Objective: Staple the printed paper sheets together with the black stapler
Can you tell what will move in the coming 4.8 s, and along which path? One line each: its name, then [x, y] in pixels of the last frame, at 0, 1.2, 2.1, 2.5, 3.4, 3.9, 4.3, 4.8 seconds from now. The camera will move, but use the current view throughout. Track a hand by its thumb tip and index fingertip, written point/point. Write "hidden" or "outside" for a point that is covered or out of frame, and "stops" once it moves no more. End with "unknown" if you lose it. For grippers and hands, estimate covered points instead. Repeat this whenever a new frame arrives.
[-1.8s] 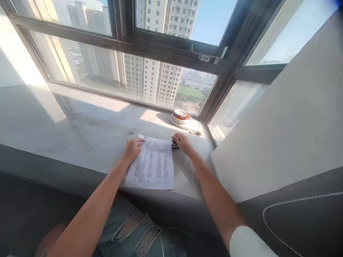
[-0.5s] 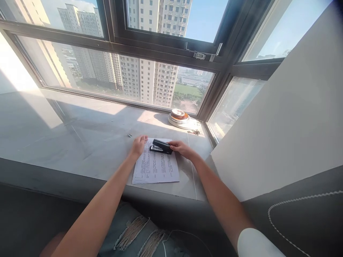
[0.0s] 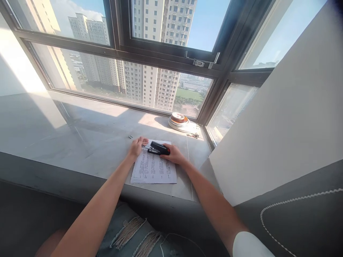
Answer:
small strip of staples: [130, 136] [130, 136] [131, 138] [132, 138] [144, 145] [143, 148] stops
small strip of staples: hidden [150, 143] [187, 142] stops
left hand: [144, 135]/[148, 140] [153, 144]/[149, 138] [131, 140]/[134, 135] [131, 140]/[134, 141] [145, 144]/[148, 141] [148, 149]/[149, 149] stops
right hand: [161, 155]/[159, 147] [158, 150]/[159, 141] [188, 144]/[186, 145] [166, 142]/[165, 142] [158, 151]/[157, 144] stops

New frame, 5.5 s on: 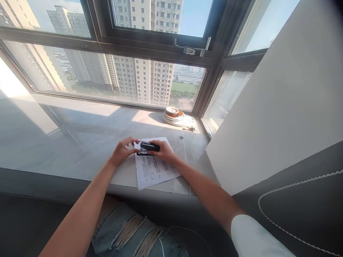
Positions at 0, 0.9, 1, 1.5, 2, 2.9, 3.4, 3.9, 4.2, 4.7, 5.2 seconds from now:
black stapler: [149, 148] [170, 153] [169, 152] [124, 143] [140, 148] [146, 144] [178, 136] [178, 139] [179, 139] [178, 139] [176, 141]
printed paper sheets: [155, 163] [172, 167] [172, 166] [130, 149] [144, 159] [154, 158] [154, 158] [153, 164] [153, 164] [153, 167] [152, 169]
left hand: [141, 149]/[140, 143] [127, 137]/[130, 139] [127, 137]/[130, 139] [97, 139]/[101, 139] [105, 139]/[109, 140] [133, 146]/[136, 144] [136, 135]/[138, 136] [160, 138]/[161, 140] [166, 142]/[164, 141] [166, 140]/[162, 145] [167, 141]/[162, 146]
right hand: [148, 153]/[147, 145] [174, 142]/[177, 138] [171, 143]/[177, 137] [129, 133]/[133, 128] [146, 138]/[149, 133] [146, 146]/[146, 141] [178, 137]/[177, 135] [175, 133]/[176, 136] [181, 131]/[181, 139] [179, 130]/[181, 139] [177, 132]/[180, 140]

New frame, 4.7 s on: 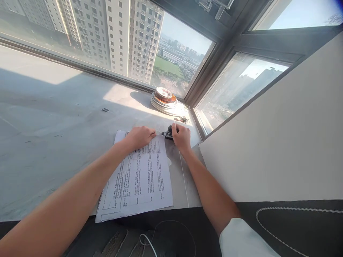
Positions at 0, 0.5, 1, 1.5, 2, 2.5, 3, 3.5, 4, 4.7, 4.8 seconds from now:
black stapler: [170, 133] [168, 136] [169, 139] [170, 141] [169, 140] [169, 141] [167, 141] [166, 142] [166, 142] [172, 142] [172, 140]
left hand: [155, 134]/[150, 140] [156, 135]/[150, 141] [156, 134]/[158, 133] [156, 129]/[157, 131] [160, 138]/[157, 136] [159, 140]/[157, 139] stops
right hand: [174, 123]/[174, 135] [171, 125]/[175, 136] [171, 126]/[176, 139] [169, 128]/[175, 139] [169, 128]/[174, 140] [169, 128]/[175, 140] [167, 129]/[169, 141] [166, 130]/[168, 141] [166, 130]/[167, 141] [162, 131]/[164, 139] [161, 132]/[164, 139]

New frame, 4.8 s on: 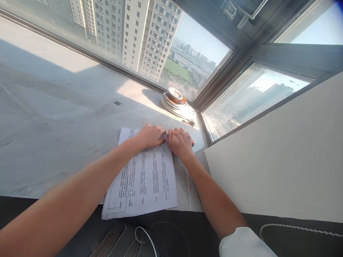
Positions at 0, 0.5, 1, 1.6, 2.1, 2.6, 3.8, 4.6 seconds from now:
black stapler: [180, 141] [181, 141] [182, 137] [187, 129] [157, 146] [160, 150] [164, 145] [168, 157]
printed paper sheets: [142, 172] [142, 172] [145, 171] [153, 158] [152, 159] [153, 159] [152, 164] [152, 164]
left hand: [165, 139]/[163, 139] [164, 138]/[163, 138] [155, 134]/[154, 138] [145, 136]/[156, 134] [134, 123]/[140, 123] [125, 126]/[133, 124] [128, 123]/[132, 123] [123, 122]/[123, 117]
right hand: [170, 131]/[171, 139] [170, 130]/[170, 139] [182, 123]/[180, 133] [178, 126]/[182, 119] [149, 143]/[147, 130] [169, 123]/[157, 131] [157, 145]/[154, 138] unknown

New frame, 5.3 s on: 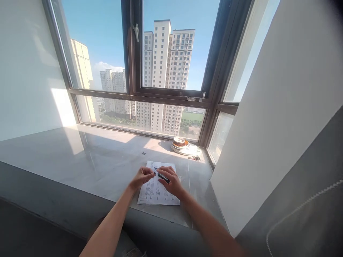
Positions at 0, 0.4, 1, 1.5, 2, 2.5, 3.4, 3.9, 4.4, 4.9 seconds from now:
small strip of staples: [154, 173] [156, 177] [186, 166] stops
small strip of staples: [144, 153] [144, 153] [144, 153] [143, 159] [146, 162] [149, 166] [151, 171] [148, 172] [147, 170] hidden
left hand: [155, 174]/[153, 178] [156, 178]/[155, 180] [144, 156]/[144, 153] [142, 160]/[144, 159] [144, 164]/[146, 162] [150, 167]/[153, 165] [152, 171]/[153, 172] [153, 172]/[154, 172] [153, 172]/[154, 170] [154, 181]/[155, 172]
right hand: [159, 178]/[157, 171] [157, 179]/[156, 181] [185, 166]/[184, 167] [185, 165]/[182, 162] [164, 175]/[163, 165] [165, 176]/[162, 166] [164, 176]/[160, 167] [164, 176]/[160, 168] [165, 175]/[162, 167] [159, 183]/[155, 174]

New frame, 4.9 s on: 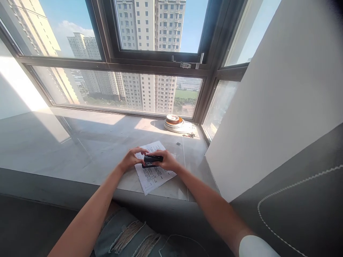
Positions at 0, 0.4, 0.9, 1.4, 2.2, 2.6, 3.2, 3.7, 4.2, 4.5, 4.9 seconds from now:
black stapler: [153, 161] [154, 155] [152, 150] [151, 152] [168, 157] [172, 161] [139, 149] [134, 154] [141, 156] [152, 159] [159, 159]
printed paper sheets: [154, 168] [152, 168] [149, 160] [149, 162] [164, 169] [167, 170] [136, 156] [132, 160] [136, 165] [147, 167] [154, 167]
left hand: [147, 162]/[148, 153] [133, 144]/[134, 145] [129, 145]/[130, 147] [135, 147]/[136, 148] [136, 149]/[138, 150] [134, 149]/[137, 150] [109, 147]/[111, 146] [104, 148]/[106, 148] [109, 147]/[112, 148] [131, 147]/[134, 149] [137, 151]/[140, 152]
right hand: [152, 164]/[147, 155] [153, 158]/[151, 148] [153, 150]/[154, 146] [151, 158]/[150, 150] [168, 159]/[170, 153] [172, 148]/[173, 143] [142, 139]/[147, 134] [138, 143]/[140, 137] [146, 146]/[148, 140] [153, 147]/[152, 141] [159, 148]/[157, 141]

